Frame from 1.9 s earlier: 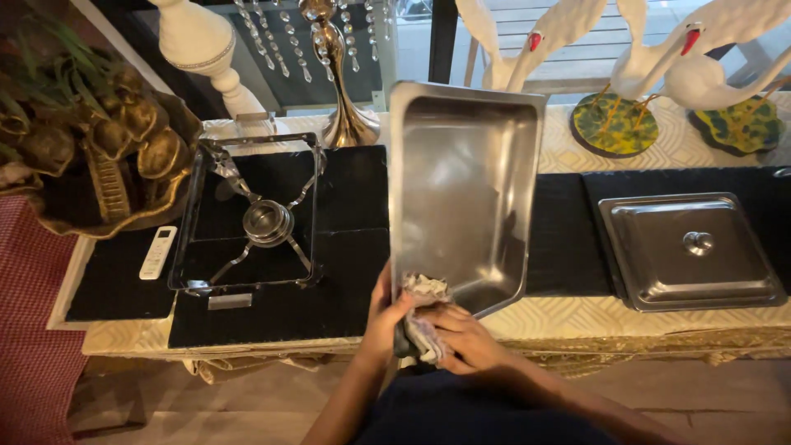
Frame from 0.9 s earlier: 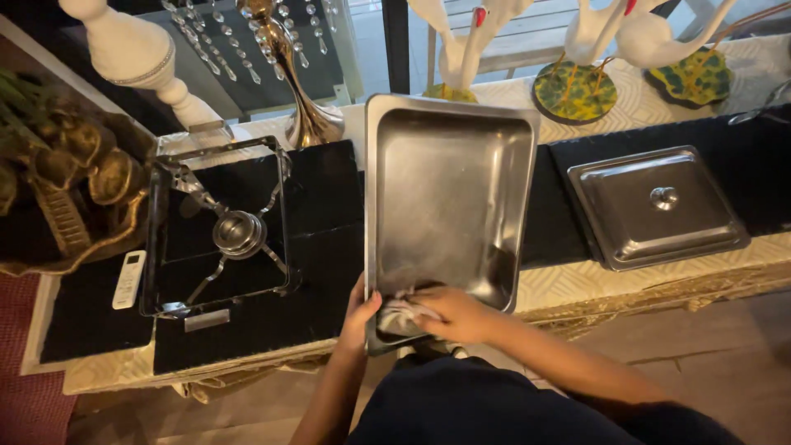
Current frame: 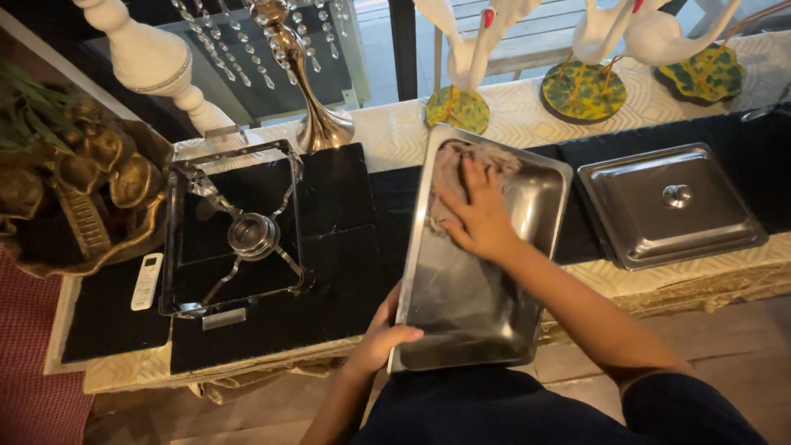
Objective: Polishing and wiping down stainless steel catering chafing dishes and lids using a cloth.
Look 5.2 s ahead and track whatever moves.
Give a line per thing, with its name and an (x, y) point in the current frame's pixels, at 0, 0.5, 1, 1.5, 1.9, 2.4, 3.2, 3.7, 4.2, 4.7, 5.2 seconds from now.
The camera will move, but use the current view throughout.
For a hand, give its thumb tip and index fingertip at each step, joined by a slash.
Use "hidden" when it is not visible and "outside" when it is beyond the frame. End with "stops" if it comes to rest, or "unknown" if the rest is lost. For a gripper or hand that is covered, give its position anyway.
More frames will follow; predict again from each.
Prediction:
stainless steel chafing pan: (478, 256) (489, 251) (492, 260) (499, 265) (472, 256) (481, 225) (551, 295) (530, 275) (511, 239) (505, 247) (524, 201)
grey-pink wiping cloth: (463, 179) (481, 168) (524, 192) (549, 225) (504, 325) (440, 310) (745, 268) (652, 172) (566, 226) (598, 198) (472, 224)
left hand: (415, 332)/(417, 277) (418, 333)/(422, 276) (425, 327)/(433, 275) (428, 335)/(432, 293) (413, 329)/(406, 294) (422, 292)/(436, 288) (413, 250)/(416, 232) (400, 283)/(412, 305) (422, 270)/(429, 298) (423, 274)/(426, 295) (419, 260)/(428, 272)
right hand: (440, 226)/(435, 193) (466, 213)/(456, 167) (509, 233)/(505, 191) (531, 280)/(546, 229) (519, 357)/(511, 333) (446, 353)/(438, 321) (747, 315)/(708, 254) (694, 207)/(670, 207) (543, 288)/(553, 239) (608, 202)/(614, 182) (446, 261)/(478, 233)

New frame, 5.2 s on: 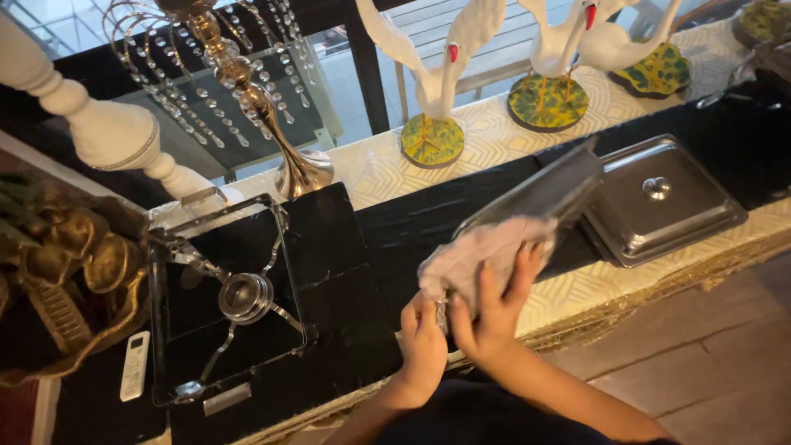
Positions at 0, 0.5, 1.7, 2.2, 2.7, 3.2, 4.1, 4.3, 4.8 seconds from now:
stainless steel chafing pan: (522, 220) (534, 194) (506, 141) (508, 230) (519, 248) (550, 248) (564, 244) (579, 233) (572, 135)
grey-pink wiping cloth: (480, 257) (548, 238) (587, 185) (584, 211) (606, 193) (644, 176) (631, 194) (622, 223) (548, 245)
left hand: (429, 297)/(439, 308) (457, 309)/(473, 291) (501, 295)/(492, 286) (446, 275)/(448, 281) (438, 289)/(466, 302) (472, 290)/(479, 309) (507, 279)/(500, 299) (543, 270)/(526, 281) (550, 256)/(524, 264)
right hand: (460, 298)/(489, 267) (510, 261)/(571, 218) (582, 164)/(553, 153) (582, 189)/(559, 184) (600, 200)/(583, 201) (664, 174)/(651, 163) (638, 196)/(633, 177) (623, 224)/(630, 191) (507, 293)/(517, 271)

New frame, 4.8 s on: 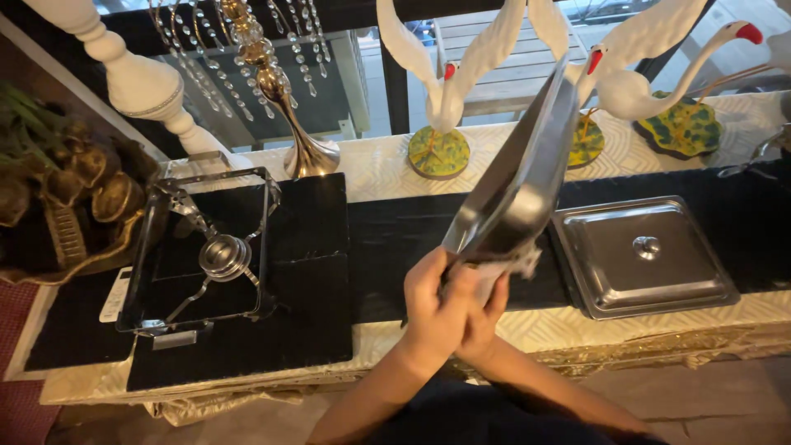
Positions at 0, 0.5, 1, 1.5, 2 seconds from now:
stainless steel chafing pan: (522, 167) (410, 145) (471, 173) (484, 255) (463, 285)
grey-pink wiping cloth: (501, 269) (506, 271) (611, 235) (662, 258) (621, 274)
left hand: (472, 273)/(457, 277) (320, 247)/(343, 220) (347, 247)/(377, 216) (327, 239)/(357, 227) (339, 279)/(366, 266)
right hand: (453, 305)/(465, 287) (480, 294)/(500, 262) (588, 232)/(575, 210) (649, 269)/(638, 242) (605, 289)/(607, 276)

